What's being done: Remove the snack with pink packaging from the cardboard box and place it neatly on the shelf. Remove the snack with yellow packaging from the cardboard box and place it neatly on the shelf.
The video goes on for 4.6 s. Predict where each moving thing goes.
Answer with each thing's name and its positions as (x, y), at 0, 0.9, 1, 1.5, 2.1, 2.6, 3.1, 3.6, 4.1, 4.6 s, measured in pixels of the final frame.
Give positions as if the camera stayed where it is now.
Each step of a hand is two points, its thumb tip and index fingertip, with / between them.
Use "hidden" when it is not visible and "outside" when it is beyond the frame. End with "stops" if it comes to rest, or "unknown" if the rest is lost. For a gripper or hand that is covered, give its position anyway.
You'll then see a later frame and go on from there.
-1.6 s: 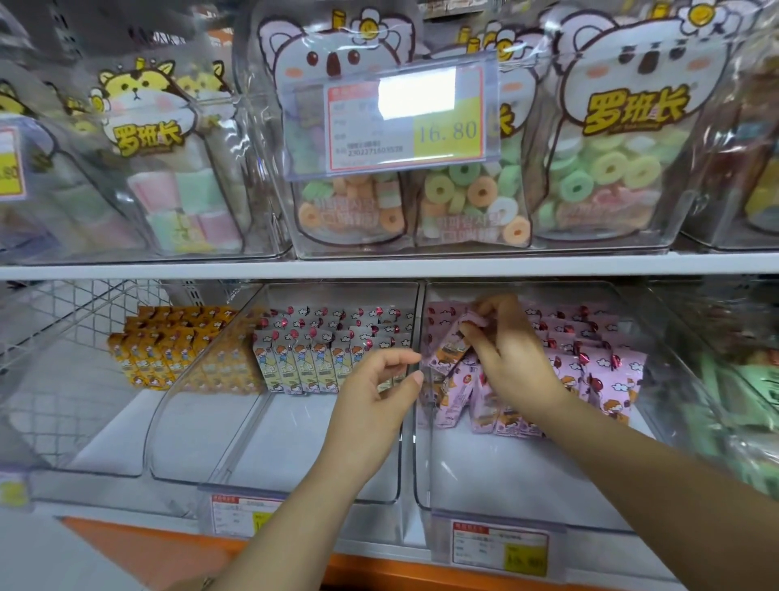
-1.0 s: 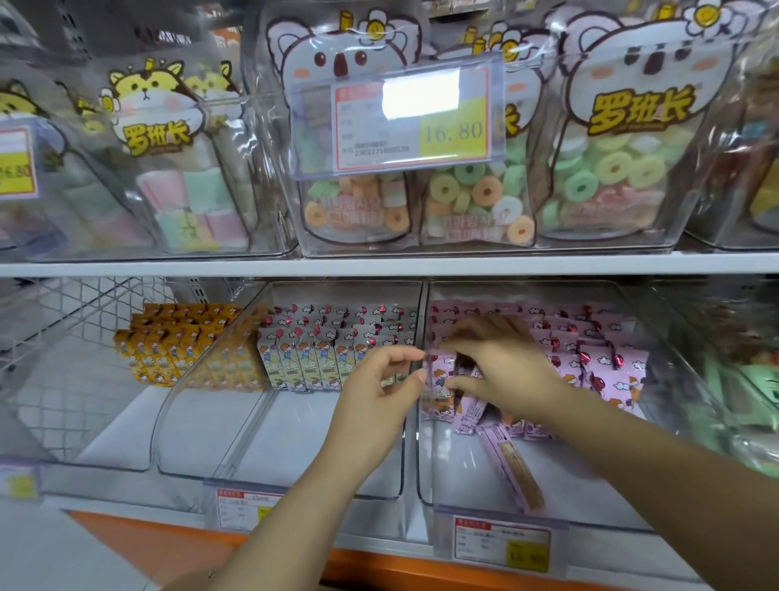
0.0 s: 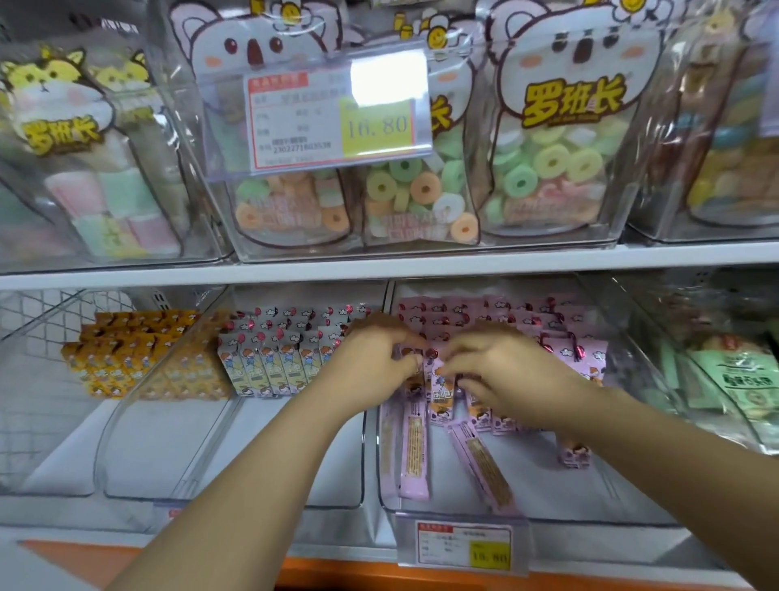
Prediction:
pink snack packet: (414, 448) (414, 448) (414, 448) (414, 453) (434, 417) (427, 364) (440, 373) stops
pink snack packet: (483, 467) (455, 388) (451, 357) (368, 333) (390, 330) (391, 304) (411, 375) (411, 389) stops
left hand: (420, 353)/(429, 339) (439, 388)/(446, 349) (433, 377)/(439, 344) (369, 330)/(373, 312) (403, 338)/(370, 282) (406, 306)/(392, 293) (411, 360)/(417, 320) (398, 349)/(405, 326) (388, 392)/(400, 373) outside
right hand: (455, 376)/(435, 373) (441, 390)/(447, 367) (427, 371)/(443, 342) (438, 482)/(395, 452) (439, 435)/(426, 420) (424, 352)/(420, 315) (430, 357)/(421, 318) (432, 357)/(430, 334) (438, 399)/(424, 387) outside

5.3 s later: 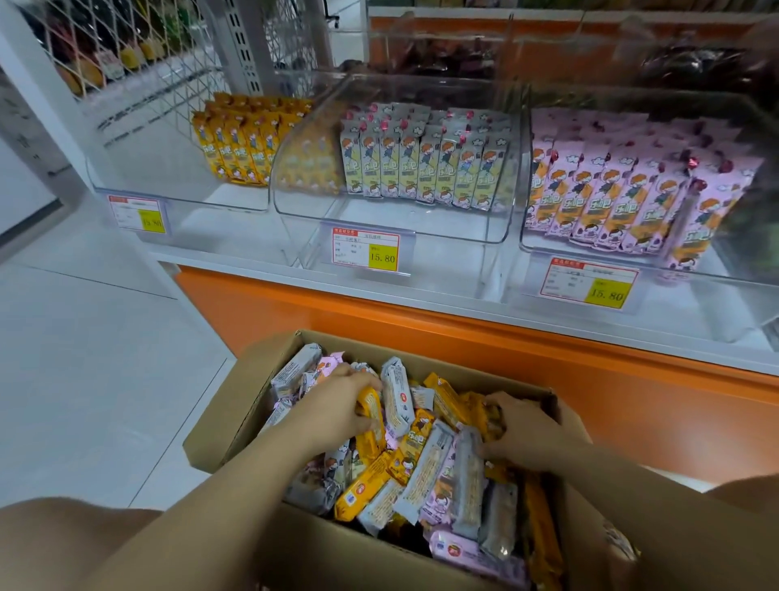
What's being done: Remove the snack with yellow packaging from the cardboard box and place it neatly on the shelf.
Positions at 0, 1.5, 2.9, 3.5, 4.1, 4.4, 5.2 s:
bunch of yellow snack packets: (369, 420) (387, 377) (385, 367) (196, 203) (241, 141) (300, 168) (307, 167)
left hand: (376, 420)/(385, 382) (410, 356)/(406, 332) (385, 351)/(382, 335) (160, 199)/(167, 177) (224, 129)/(200, 118) (288, 152)/(289, 134) (294, 177)/(297, 113)
right hand: (466, 446)/(478, 396) (402, 357)/(409, 328) (399, 360)/(412, 347) (179, 196)/(208, 172) (243, 134)/(252, 104) (297, 125)/(309, 110) (255, 142)/(270, 118)

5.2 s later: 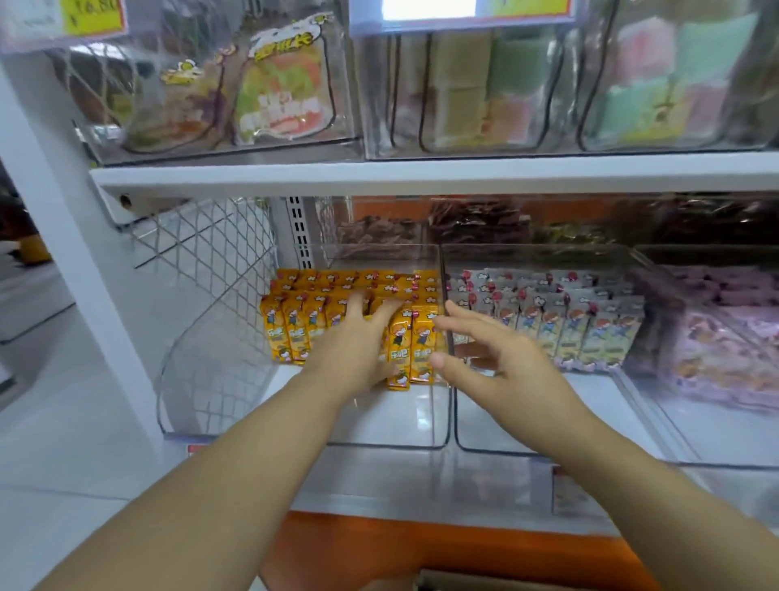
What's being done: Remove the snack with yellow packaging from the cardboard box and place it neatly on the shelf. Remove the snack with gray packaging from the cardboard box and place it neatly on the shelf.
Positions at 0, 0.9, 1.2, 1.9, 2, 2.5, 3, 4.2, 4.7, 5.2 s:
gray snack packet: hidden hidden hidden outside outside outside outside hidden hidden (743, 353)
gray snack packet: hidden hidden hidden outside outside outside outside outside outside (656, 357)
left hand: (398, 361)/(399, 292) (380, 329)/(378, 311) (376, 337)/(377, 304) outside outside outside outside outside/(766, 519) outside (660, 339)/(655, 309)
right hand: (425, 358)/(419, 318) (433, 361)/(420, 319) (435, 363)/(438, 308) outside outside outside outside outside outside (766, 380)/(753, 317)

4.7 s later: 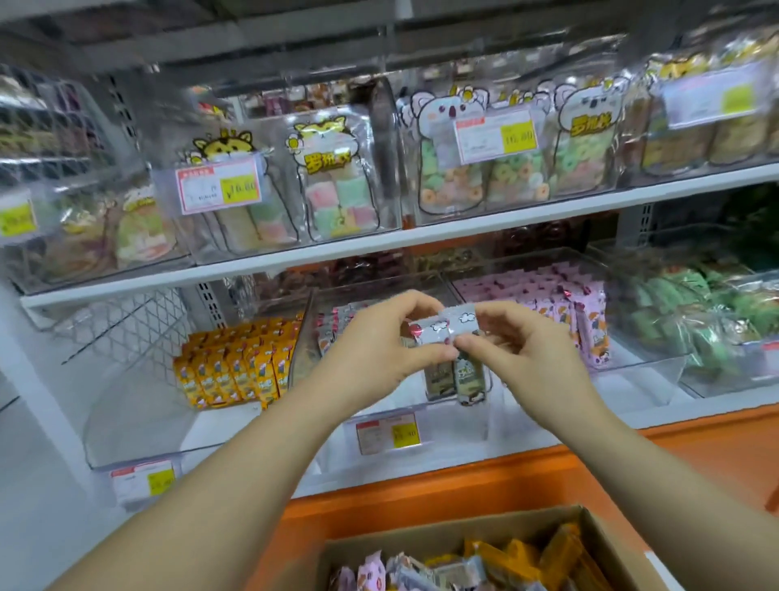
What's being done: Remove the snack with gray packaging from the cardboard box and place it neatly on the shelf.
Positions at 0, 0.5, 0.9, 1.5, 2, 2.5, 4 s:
gray snack packet: (435, 358) (428, 328) (441, 331) (437, 335) (435, 335) (394, 406) (394, 406)
gray snack packet: (467, 357) (441, 338) (449, 341) (448, 342) stops
left hand: (461, 349)/(451, 315) (436, 328)/(436, 309) (444, 325)/(446, 301) (431, 326)/(437, 307) (429, 331)/(436, 301) (399, 380)/(413, 370) (422, 531)/(417, 490)
right hand: (454, 338)/(456, 313) (463, 339)/(462, 305) (466, 339)/(465, 306) (465, 339)/(465, 305) (467, 339)/(468, 305) (480, 466)/(473, 436) (504, 536)/(499, 513)

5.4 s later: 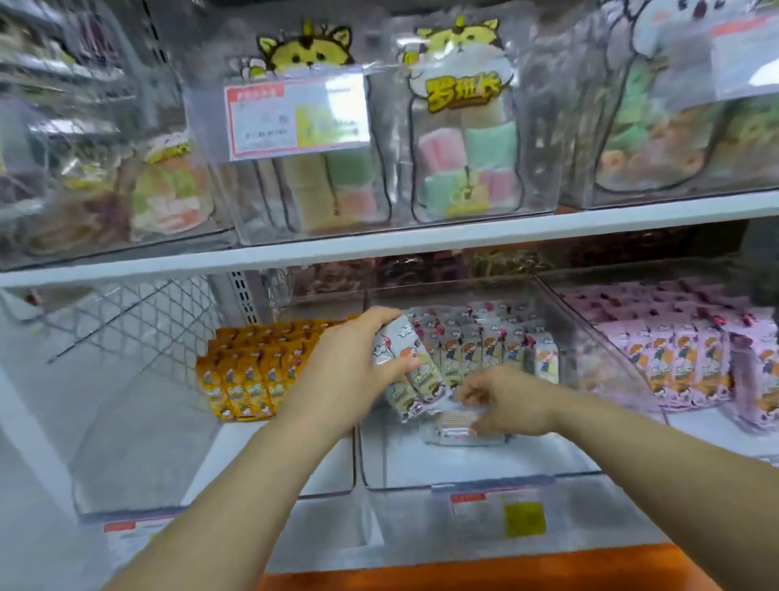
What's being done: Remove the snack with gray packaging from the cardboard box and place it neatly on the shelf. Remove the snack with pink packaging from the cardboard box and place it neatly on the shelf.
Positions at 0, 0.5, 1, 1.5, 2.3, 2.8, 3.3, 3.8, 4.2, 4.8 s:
gray snack packet: (463, 428) (485, 388) (512, 338) (516, 369) (520, 376) stops
pair of gray snack packets: (410, 369) (414, 372) (435, 362) (475, 384) (484, 381) (482, 374) stops
left hand: (418, 356)/(407, 315) (431, 357)/(413, 308) (454, 339)/(441, 288) (497, 366)/(482, 321) (500, 357)/(505, 335) outside outside outside outside outside/(539, 582)
right hand: (466, 429)/(449, 401) (471, 392)/(459, 355) (507, 371)/(486, 337) (515, 344)/(501, 334) (541, 364)/(522, 349) outside outside outside outside outside

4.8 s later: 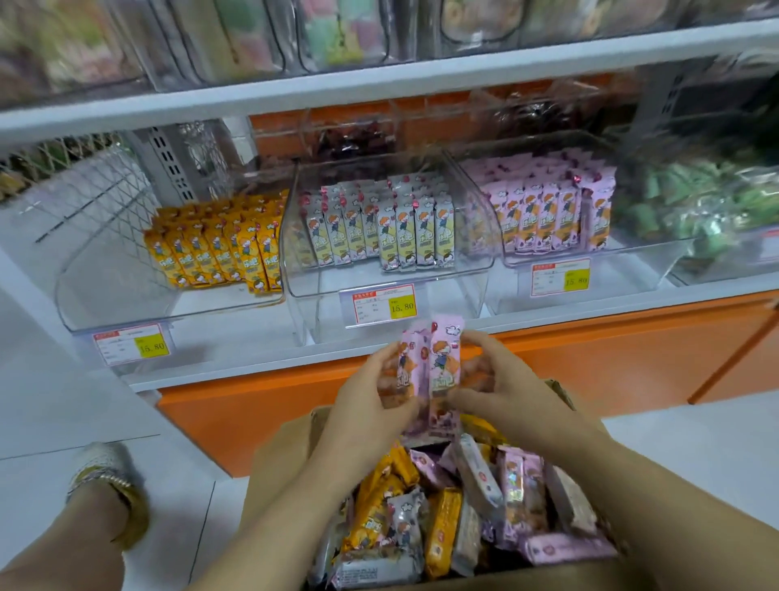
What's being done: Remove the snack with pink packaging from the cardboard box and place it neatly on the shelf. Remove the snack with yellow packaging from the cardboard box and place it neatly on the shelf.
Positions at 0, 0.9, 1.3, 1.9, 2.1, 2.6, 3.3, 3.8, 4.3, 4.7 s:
pair of pink snack packets: (431, 372) (644, 172) (578, 208) (591, 221) (596, 215) (586, 215) stops
bunch of yellow snack packets: hidden hidden hidden hidden hidden (434, 447) (387, 459) (382, 464) (352, 410) (319, 371)
left hand: (427, 394)/(407, 334) (645, 161)/(660, 121) (588, 194)/(580, 180) (606, 200)/(598, 166) (603, 199)/(608, 164) (522, 277)/(531, 269) (388, 481)/(384, 429) (391, 489)/(393, 425) (349, 419)/(327, 347) (328, 393)/(326, 308)
right hand: (439, 391)/(440, 331) (648, 186)/(666, 158) (660, 200)/(666, 176) (661, 206)/(660, 183) (664, 211)/(662, 191) (563, 321)/(540, 306) (436, 451)/(428, 427) (393, 454)/(385, 421) (376, 419)/(368, 357) (345, 346)/(345, 309)

